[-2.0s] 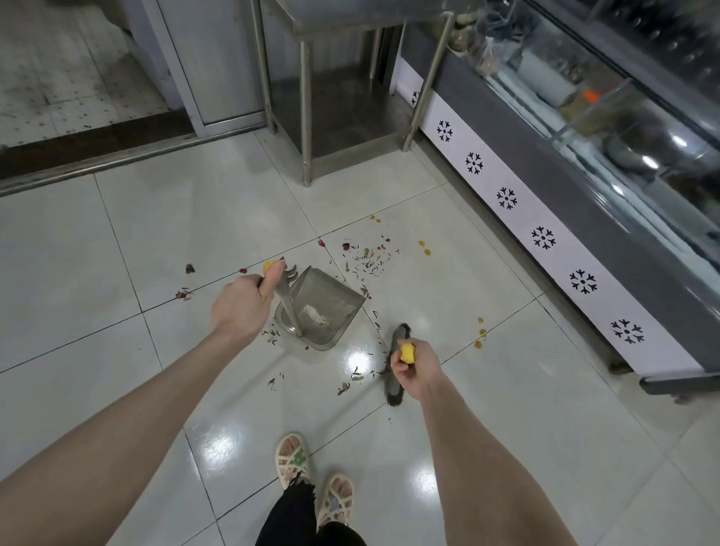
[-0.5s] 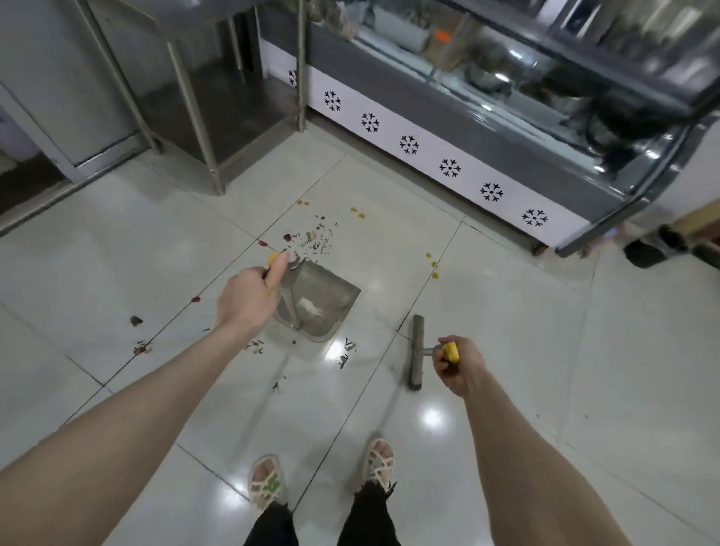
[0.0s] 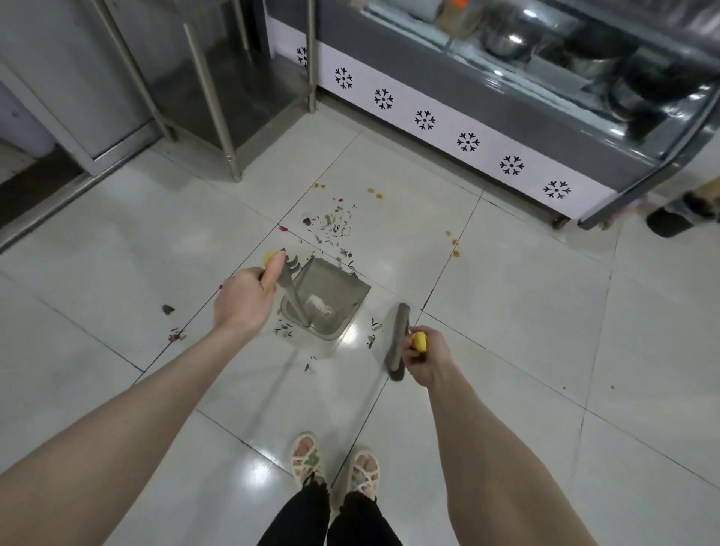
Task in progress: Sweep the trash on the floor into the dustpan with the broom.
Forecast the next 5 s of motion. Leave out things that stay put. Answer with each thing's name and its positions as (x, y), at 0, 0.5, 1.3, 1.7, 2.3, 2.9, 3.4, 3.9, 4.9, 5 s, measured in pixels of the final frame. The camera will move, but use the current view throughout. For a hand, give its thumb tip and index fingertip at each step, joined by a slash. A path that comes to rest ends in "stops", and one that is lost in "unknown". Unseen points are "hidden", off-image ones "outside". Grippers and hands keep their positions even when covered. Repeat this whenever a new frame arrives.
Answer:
gray dustpan with yellow-tipped handle: (321, 297) (264, 295) (256, 280) (246, 248) (277, 209) (347, 159) (318, 123) (302, 106) (342, 141) (342, 145)
gray broom with yellow-tipped handle: (402, 340) (353, 306) (343, 304) (323, 262) (355, 216) (397, 147) (370, 121) (349, 114) (377, 141) (369, 142)
red and brown trash scraps: (334, 231) (334, 231) (334, 231) (326, 227) (330, 237) (348, 224) (341, 214) (333, 213) (352, 209) (352, 210)
left hand: (277, 247)/(272, 289) (226, 254)/(222, 295) (202, 235)/(205, 279) (204, 209)/(205, 253) (244, 163)/(242, 212) (309, 123)/(308, 168) (287, 92)/(287, 136) (274, 81)/(272, 123) (300, 124)/(314, 162) (299, 127)/(314, 164)
right hand: (405, 333)/(414, 335) (377, 301)/(385, 304) (356, 283)/(356, 280) (340, 246)/(342, 244) (381, 196)/(387, 196) (410, 134)/(416, 131) (376, 120)/(378, 116) (357, 129)/(356, 125) (379, 142)/(379, 138) (369, 146)/(370, 142)

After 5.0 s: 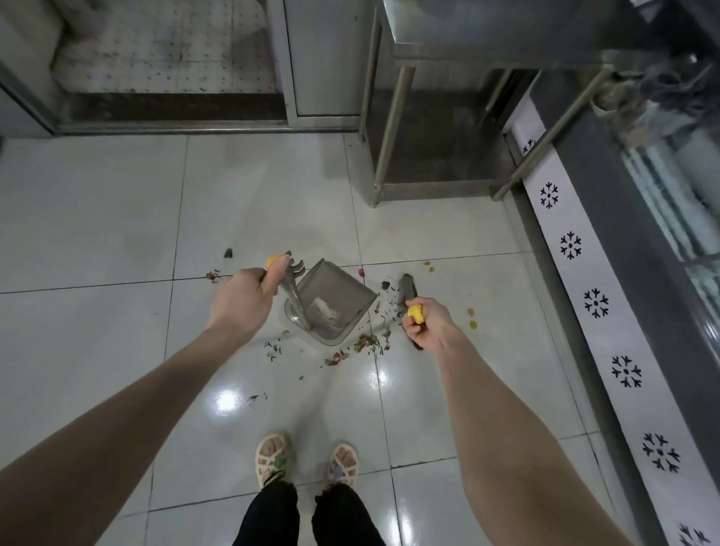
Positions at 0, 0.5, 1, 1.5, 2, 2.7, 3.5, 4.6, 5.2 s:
gray dustpan with yellow-tipped handle: (326, 302) (247, 310) (189, 328) (173, 344) (163, 369) (188, 410) (39, 421) outside outside
gray broom with yellow-tipped handle: (409, 307) (333, 305) (331, 331) (297, 350) (289, 364) (342, 439) (179, 417) (79, 324) (1, 286)
red and brown trash scraps: (369, 335) (319, 343) (270, 354) (254, 347) (221, 377) (236, 415) (213, 371) (235, 342) (235, 342)
left hand: (284, 252)/(275, 295) (204, 264)/(195, 307) (152, 277)/(149, 315) (128, 301)/(124, 338) (120, 322)/(119, 360) (136, 360)/(135, 393) outside outside outside
right hand: (408, 310)/(409, 308) (345, 316)/(346, 314) (350, 337)/(351, 338) (299, 367)/(297, 367) (314, 370)/(317, 373) (356, 438)/(363, 444) (226, 417)/(218, 431) (121, 302)/(114, 306) (46, 266)/(44, 270)

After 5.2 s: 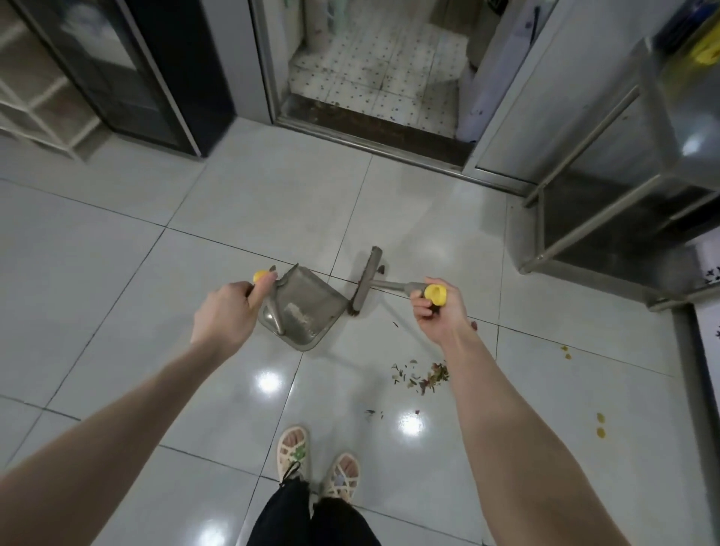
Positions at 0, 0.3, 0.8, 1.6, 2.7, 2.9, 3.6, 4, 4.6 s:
gray dustpan with yellow-tipped handle: (299, 306) (273, 280) (267, 260) (286, 306) (281, 379) (288, 383) (266, 425) (222, 430) (226, 468)
gray broom with yellow-tipped handle: (381, 285) (359, 249) (345, 253) (366, 293) (368, 333) (382, 345) (396, 388) (298, 353) (328, 383)
left hand: (272, 268)/(253, 304) (252, 251)/(236, 283) (247, 233)/(228, 266) (263, 269)/(243, 300) (251, 346)/(233, 365) (265, 343)/(241, 366) (223, 367)/(209, 397) (171, 383)/(161, 414) (168, 425)/(159, 459)
right hand: (419, 281)/(422, 286) (393, 250)/(395, 254) (380, 259)/(372, 268) (401, 332)/(400, 333) (398, 377)/(397, 377) (422, 398)/(421, 401) (430, 445)/(432, 442) (331, 403)/(335, 397) (371, 425)/(372, 427)

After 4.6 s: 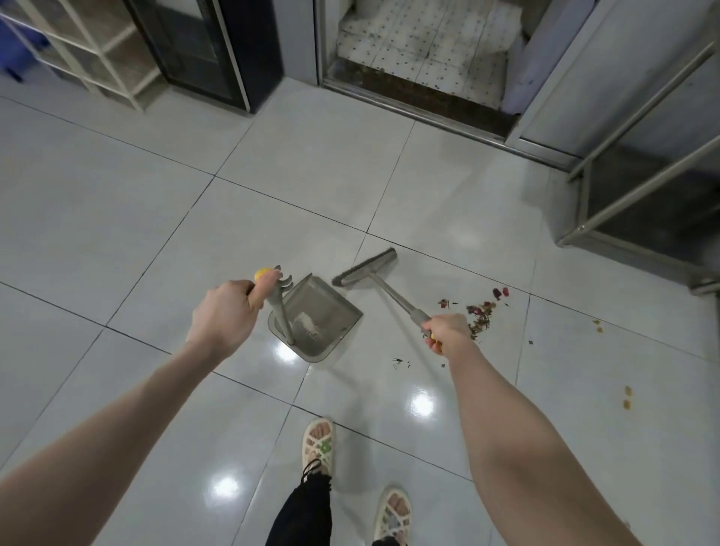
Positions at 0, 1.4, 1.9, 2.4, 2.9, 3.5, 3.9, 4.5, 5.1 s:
gray dustpan with yellow-tipped handle: (312, 317) outside outside outside (583, 454) (603, 298) (587, 221) (581, 239) (595, 272)
gray broom with yellow-tipped handle: (386, 287) (386, 476) (473, 508) (566, 469) (669, 391) (673, 299) (628, 261) (622, 264) (649, 298)
red and brown trash scraps: (479, 316) (479, 316) (479, 316) (494, 345) (499, 340) (496, 318) (496, 318) (496, 318) (505, 319)
left hand: (271, 265)/(254, 305) outside outside (439, 506)/(403, 535) (560, 387)/(517, 422) (592, 225)/(553, 264) (581, 170)/(544, 202) (568, 181)/(538, 212) (582, 207)/(548, 242)
right hand: (425, 326)/(425, 329) (445, 509)/(445, 509) outside (671, 522)/(662, 515) outside outside (673, 284)/(674, 292) (625, 280)/(629, 286) (678, 316)/(692, 316)

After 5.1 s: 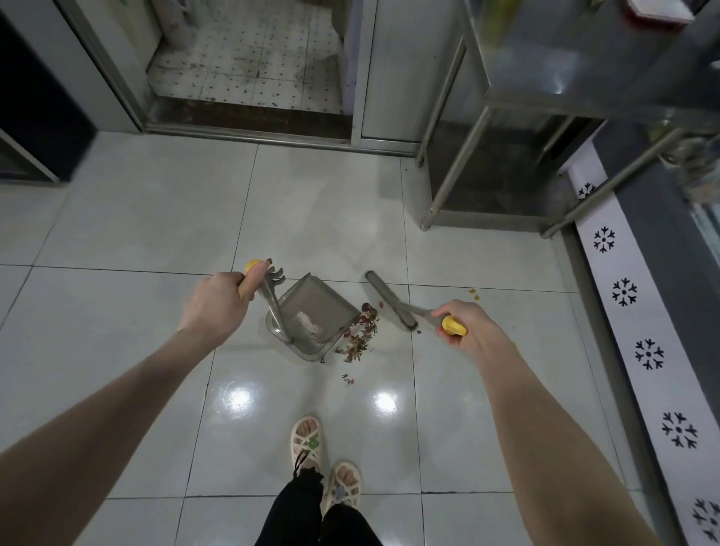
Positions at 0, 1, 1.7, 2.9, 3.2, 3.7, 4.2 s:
gray dustpan with yellow-tipped handle: (308, 316) (209, 399) (113, 475) outside (76, 524) (42, 483) (57, 450)
gray broom with yellow-tipped handle: (404, 306) (328, 379) (287, 422) (274, 457) (273, 453) (216, 468) (214, 434)
red and brown trash scraps: (360, 332) (345, 347) (328, 363) (320, 372) (315, 367) stops
left hand: (262, 257)/(251, 300) (150, 343)/(138, 384) (49, 425)/(49, 448) (34, 500)/(40, 512) (28, 471)/(36, 482) (30, 421)/(23, 437) (38, 398)/(40, 408)
right hand: (431, 317)/(438, 315) (330, 424)/(335, 424) (292, 464)/(296, 461) (286, 498)/(292, 490) (279, 496)/(283, 491) (225, 499)/(224, 499) (200, 458)/(207, 463)

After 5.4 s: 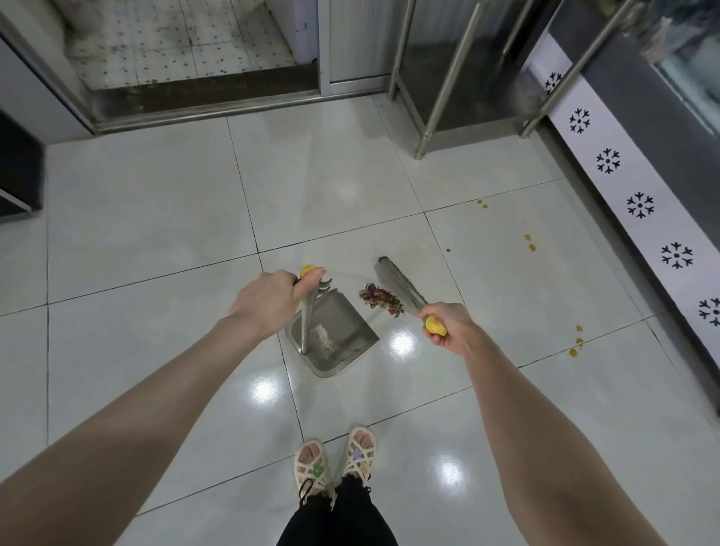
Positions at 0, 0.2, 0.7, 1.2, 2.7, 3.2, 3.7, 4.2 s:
gray dustpan with yellow-tipped handle: (327, 331) (327, 329) (324, 332) (303, 363) (279, 437) (253, 454) (228, 477) (223, 482)
gray broom with yellow-tipped handle: (408, 290) (403, 291) (371, 320) (354, 345) (366, 379) (316, 404) (320, 398) (268, 432)
red and brown trash scraps: (381, 299) (381, 299) (362, 314) (340, 330) (317, 364) (311, 375) (299, 384) (300, 386)
left hand: (321, 269)/(291, 302) (323, 264)/(291, 295) (325, 262)/(296, 291) (286, 315)/(264, 348) (253, 393)/(232, 430) (221, 400)/(202, 439) (189, 430)/(179, 464) (184, 430)/(171, 472)
right hand: (415, 318)/(419, 316) (412, 322)/(416, 320) (380, 357)/(385, 352) (394, 352)/(399, 352) (391, 400)/(396, 401) (349, 429)/(352, 426) (351, 419)/(356, 416) (318, 436)/(321, 433)

